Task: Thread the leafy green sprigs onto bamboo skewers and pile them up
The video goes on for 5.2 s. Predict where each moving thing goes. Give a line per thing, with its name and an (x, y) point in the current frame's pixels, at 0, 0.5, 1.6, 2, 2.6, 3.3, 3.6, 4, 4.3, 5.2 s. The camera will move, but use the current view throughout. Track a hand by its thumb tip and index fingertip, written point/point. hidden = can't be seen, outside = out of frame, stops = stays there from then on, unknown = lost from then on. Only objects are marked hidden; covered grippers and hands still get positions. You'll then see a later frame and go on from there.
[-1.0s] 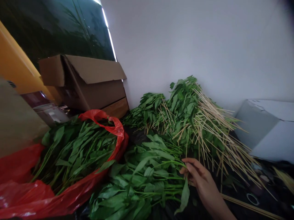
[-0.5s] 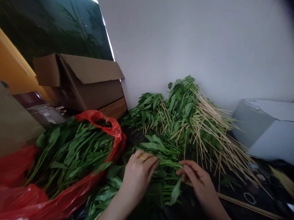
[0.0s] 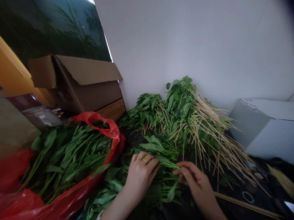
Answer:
leafy green sprig: (165, 164) (164, 165) (165, 167) (163, 162) (165, 167) (167, 170) (184, 183) (185, 181) (169, 170) hidden
gathered bundle of trimmed green sprigs: hidden hidden hidden hidden hidden hidden (136, 166) (137, 168) (147, 162) (130, 170)
left hand: (158, 164)/(158, 165) (155, 162)/(154, 166) (160, 170)/(163, 168) (137, 144)/(139, 150) (158, 158)/(163, 157) (161, 167)/(162, 171) (141, 136)/(145, 140) (147, 144)/(150, 147) (160, 158)/(162, 163) (138, 144)/(139, 153)
right hand: (182, 167)/(177, 166) (175, 173)/(173, 170) (175, 175)/(173, 173) (179, 169)/(177, 169) (178, 172)/(175, 168) (175, 175)/(172, 179) (180, 166)/(176, 172) (177, 168)/(171, 170) (174, 174)/(169, 173) (173, 179)/(170, 185)

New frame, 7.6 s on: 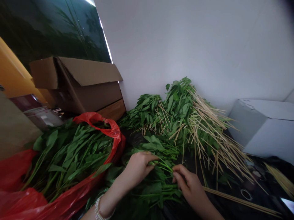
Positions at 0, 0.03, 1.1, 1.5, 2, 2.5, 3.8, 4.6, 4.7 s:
gathered bundle of trimmed green sprigs: (147, 166) (147, 166) (148, 171) (148, 173) (149, 172) (138, 152) (131, 150) (152, 171) (147, 162)
leafy green sprig: (163, 165) (163, 165) (153, 164) (160, 169) (160, 169) (157, 169) (159, 163) (163, 169) (162, 169)
left hand: (155, 163)/(159, 161) (154, 164)/(160, 161) (159, 214)/outside (153, 168)/(156, 166) (151, 168)/(154, 169) (143, 147)/(147, 150) (141, 139)/(143, 142) (156, 167)/(158, 167) (149, 154)/(151, 157)

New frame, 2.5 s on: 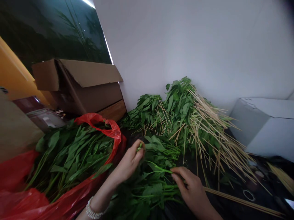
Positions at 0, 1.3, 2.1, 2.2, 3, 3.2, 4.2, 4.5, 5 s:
gathered bundle of trimmed green sprigs: (138, 153) (131, 151) (152, 171) (147, 162) (158, 179) (158, 177) (111, 171) (101, 173) (134, 166)
leafy green sprig: (157, 169) (159, 164) (163, 169) (162, 170) (167, 179) (169, 179) hidden hidden hidden
leafy green sprigs: hidden hidden hidden hidden hidden hidden (149, 187) (154, 163) (160, 161)
left hand: (143, 148)/(146, 151) (141, 140)/(143, 142) (156, 167)/(158, 168) (149, 155)/(151, 157) (165, 183)/(163, 179) (165, 179)/(167, 183) (121, 139)/(120, 148) (115, 141)/(120, 139) (149, 158)/(153, 158)
right hand: (173, 174)/(170, 174) (175, 169)/(174, 176) (173, 174)/(171, 178) (174, 173)/(172, 178) (171, 178)/(170, 185) (172, 178)/(172, 186) (169, 191)/(168, 198) (180, 167)/(179, 171) (179, 166)/(175, 168)

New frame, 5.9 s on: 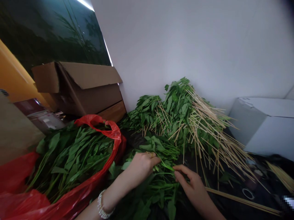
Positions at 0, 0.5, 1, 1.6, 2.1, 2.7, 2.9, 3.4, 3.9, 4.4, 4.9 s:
gathered bundle of trimmed green sprigs: (148, 170) (129, 171) (138, 176) (148, 181) (150, 181) (150, 177) (152, 183) (145, 176) (139, 176) (147, 183) (131, 167)
leafy green sprigs: (164, 165) (160, 163) (155, 165) (165, 172) (164, 174) (163, 174) (164, 177) (161, 173) (159, 172) (161, 176) (154, 178)
left hand: (155, 164)/(159, 165) (140, 165)/(145, 167) (168, 218)/(170, 219) (162, 166)/(158, 170) (160, 172)/(158, 173) (163, 173)/(163, 167) (163, 175)/(161, 175) (156, 172)/(157, 167) (152, 168)/(152, 167) (155, 177)/(153, 176) (141, 149)/(143, 153)
right hand: (175, 172)/(171, 171) (177, 167)/(175, 172) (176, 168)/(174, 172) (173, 174)/(171, 180) (171, 175)/(170, 184) (169, 177)/(167, 181) (169, 177)/(166, 182) (171, 178)/(165, 177) (171, 178)/(166, 174) (169, 179)/(164, 179) (169, 182)/(165, 181)

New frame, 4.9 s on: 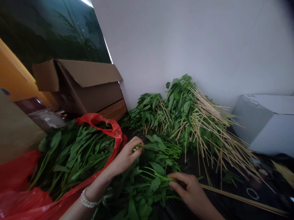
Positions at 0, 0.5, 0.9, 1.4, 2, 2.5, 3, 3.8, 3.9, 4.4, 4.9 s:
gathered bundle of trimmed green sprigs: (132, 166) (150, 185) (150, 184) (148, 181) (140, 188) (137, 186) (144, 185) (153, 188) (155, 189) (141, 182) (144, 144)
leafy green sprigs: (155, 177) (166, 179) (163, 178) (165, 170) (159, 175) (159, 175) (162, 173) (166, 177) (167, 179) (174, 194) (188, 188)
left hand: (143, 148)/(144, 152) (159, 182)/(160, 179) (157, 178)/(156, 178) (160, 165)/(159, 169) (159, 166)/(158, 172) (160, 170)/(159, 177) (156, 171)/(156, 174) (164, 181)/(167, 179) (162, 183)/(165, 179) (152, 148)/(152, 154) (164, 148)/(164, 145)
right hand: (170, 181)/(166, 180) (171, 180)/(166, 176) (172, 181)/(166, 182) (172, 174)/(169, 181) (173, 178)/(170, 184) (176, 178)/(168, 178) (173, 179)/(167, 182) (173, 180)/(170, 186) (175, 181)/(170, 188) (177, 174)/(173, 182) (196, 161)/(189, 162)

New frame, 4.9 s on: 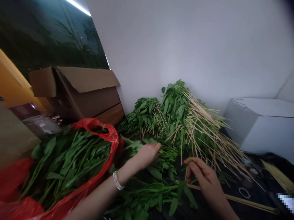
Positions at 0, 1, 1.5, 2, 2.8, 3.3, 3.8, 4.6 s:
gathered bundle of trimmed green sprigs: (140, 148) (152, 150) stops
bunch of long leafy green stems: (149, 193) (156, 190) (155, 173) (149, 163) (153, 168) (154, 167) (153, 168) (152, 170)
left hand: (161, 151)/(161, 148) (152, 200)/(151, 191) (139, 171)/(149, 164) (120, 158)/(125, 154) (139, 156)/(141, 153) (134, 158)/(142, 154) (116, 141)/(120, 145) (147, 195)/(155, 196)
right hand: (190, 162)/(184, 164) (182, 175)/(182, 179) (173, 179)/(170, 184) (175, 175)/(172, 179) unknown

